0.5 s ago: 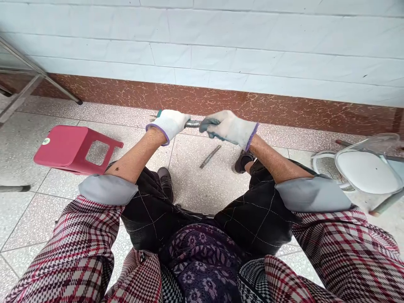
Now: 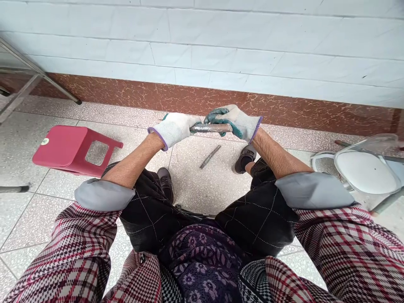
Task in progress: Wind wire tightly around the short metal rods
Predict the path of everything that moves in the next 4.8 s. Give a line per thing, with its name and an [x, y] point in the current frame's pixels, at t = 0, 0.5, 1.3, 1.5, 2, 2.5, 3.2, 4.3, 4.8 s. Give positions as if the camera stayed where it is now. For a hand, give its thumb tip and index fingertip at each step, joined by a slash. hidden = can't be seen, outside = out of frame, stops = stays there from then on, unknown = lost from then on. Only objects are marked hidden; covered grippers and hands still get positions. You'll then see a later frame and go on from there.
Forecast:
wire-wrapped metal rod: [199, 128] [194, 123] [196, 130] [198, 132] [193, 116] [199, 112] [203, 136] [153, 93] [175, 117]
left hand: [192, 130]/[196, 129] [183, 125]/[185, 125] [184, 131]/[186, 133] [190, 136]/[190, 138] [186, 123]/[186, 124] [196, 125]/[197, 123] [191, 135]/[196, 135] [167, 109]/[169, 108] unknown
right hand: [205, 121]/[208, 123] [209, 128]/[209, 130] [211, 128]/[207, 130] [212, 124]/[209, 126] [204, 132]/[203, 134] [203, 122]/[206, 125] [214, 124]/[208, 127] unknown

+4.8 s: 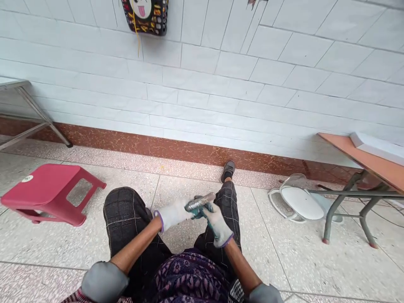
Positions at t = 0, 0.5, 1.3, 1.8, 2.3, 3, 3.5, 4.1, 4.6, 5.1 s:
wire-wrapped metal rod: [168, 158] [180, 172] [184, 159] [190, 159] [184, 173] [183, 169] [184, 162] [189, 169] [188, 156] [187, 174]
right hand: [199, 206]/[197, 203] [189, 206]/[186, 208] [189, 173]/[187, 176] [194, 168]/[193, 170] [194, 165]/[192, 167] [193, 165]/[190, 167] [184, 180]/[183, 182] [193, 162]/[192, 162] [185, 167]/[188, 168] unknown

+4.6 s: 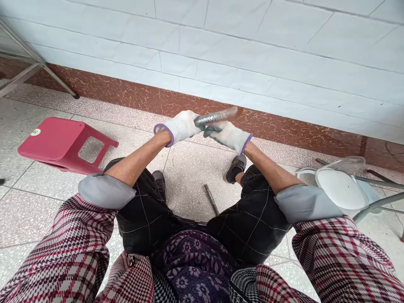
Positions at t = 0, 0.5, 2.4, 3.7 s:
wire-wrapped metal rod: [207, 120] [203, 143] [219, 137] [203, 123]
left hand: [197, 131]/[196, 131] [188, 141]/[192, 142] [225, 160]/[217, 167] [192, 129]/[192, 129]

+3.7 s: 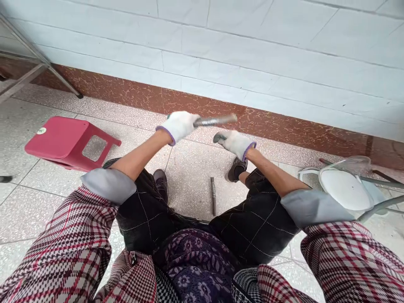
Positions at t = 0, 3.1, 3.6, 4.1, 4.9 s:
wire-wrapped metal rod: [205, 122] [207, 127] [196, 136] [198, 121] [197, 117]
left hand: [194, 128]/[194, 128] [196, 129]/[201, 126] [184, 135]/[188, 135] [186, 123]/[190, 121] [187, 121]/[189, 121]

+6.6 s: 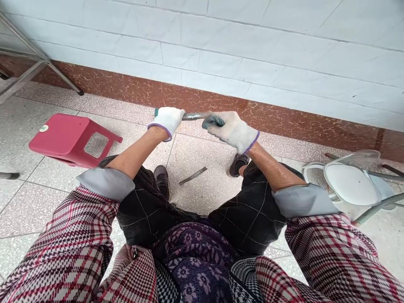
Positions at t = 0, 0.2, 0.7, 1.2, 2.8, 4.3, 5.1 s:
wire-wrapped metal rod: [189, 116] [200, 137] [195, 122] [206, 122] [203, 109] [204, 132] [203, 134]
left hand: [178, 121]/[180, 119] [188, 134]/[193, 135] [184, 122]/[187, 122] [196, 128]/[201, 125] [201, 123]/[201, 128] [191, 131]/[196, 132] [190, 131]/[194, 133]
right hand: [207, 128]/[203, 130] [220, 116]/[216, 117] [206, 133]/[204, 135] [206, 133]/[207, 134] [208, 118]/[207, 119] [216, 121]/[214, 124] [220, 119]/[215, 120]

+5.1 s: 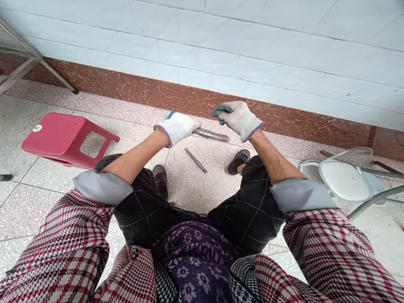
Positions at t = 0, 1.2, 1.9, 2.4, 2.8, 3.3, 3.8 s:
wire-wrapped metal rod: [201, 132] [205, 134] [192, 122] [204, 130] [201, 118] [199, 134] [201, 113]
left hand: [188, 130]/[193, 131] [191, 132]/[196, 133] [180, 127]/[183, 124] [191, 129]/[197, 130] [191, 120]/[193, 119] [187, 132]/[190, 134] [194, 120]/[195, 121]
right hand: [218, 117]/[214, 118] [213, 120]/[211, 126] [198, 133]/[199, 138] [208, 126]/[207, 130] [200, 136]/[199, 139] [212, 125]/[209, 129] [202, 129]/[201, 133]

